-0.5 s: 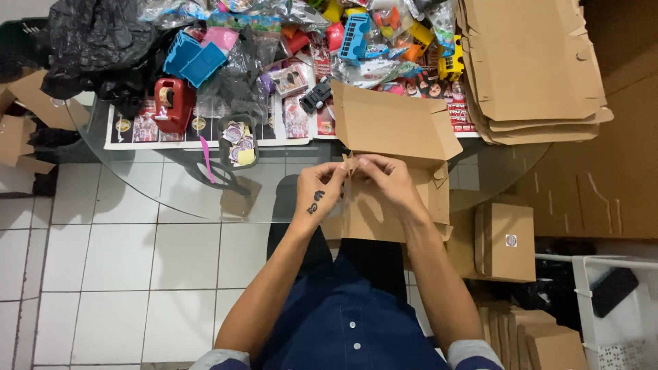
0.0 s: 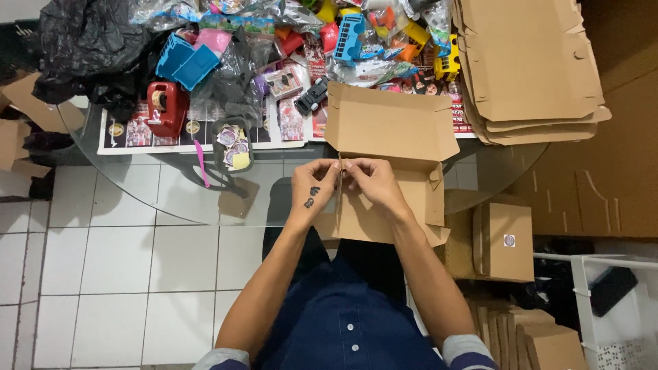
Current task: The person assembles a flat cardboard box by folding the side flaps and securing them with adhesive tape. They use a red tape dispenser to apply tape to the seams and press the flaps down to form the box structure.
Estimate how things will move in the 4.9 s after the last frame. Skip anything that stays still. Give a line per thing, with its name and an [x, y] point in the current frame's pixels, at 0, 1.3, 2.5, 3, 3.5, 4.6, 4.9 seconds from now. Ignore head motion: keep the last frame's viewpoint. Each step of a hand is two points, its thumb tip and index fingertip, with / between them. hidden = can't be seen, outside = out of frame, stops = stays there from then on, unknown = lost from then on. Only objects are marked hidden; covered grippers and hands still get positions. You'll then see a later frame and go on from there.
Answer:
open brown cardboard box with lid: [389, 162] [377, 136] [359, 120] stops
left hand: [337, 164]/[341, 163] [322, 137]/[322, 138] [409, 194]/[403, 194] [407, 193]/[399, 199] [406, 174]/[402, 183] [403, 173]/[407, 169] [407, 168]/[405, 173]
right hand: [346, 163]/[341, 166] [426, 170]/[452, 152] [416, 167]/[413, 169] [426, 166]/[420, 173] [416, 171]/[414, 176] [411, 171]/[410, 172] [409, 170]/[411, 168]

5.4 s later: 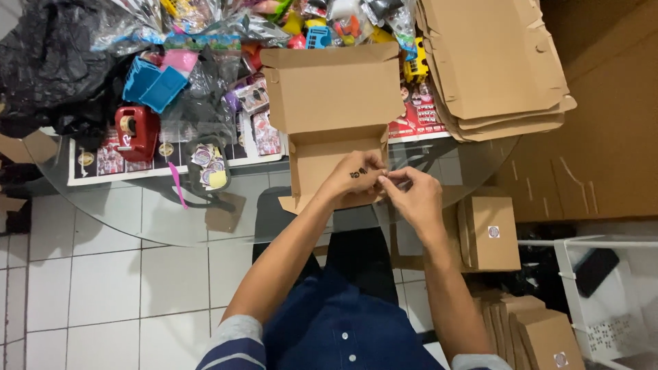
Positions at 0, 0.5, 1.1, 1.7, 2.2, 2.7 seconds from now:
left hand: [387, 179]/[384, 176] [304, 170]/[316, 153] [303, 186]/[306, 194] [316, 193]/[317, 199] [315, 191]/[317, 195] [312, 191]/[320, 201]
right hand: [382, 180]/[389, 176] [398, 171]/[400, 179] [311, 208]/[312, 205] [321, 192]/[322, 195] [326, 190]/[323, 193] [326, 191]/[317, 192]

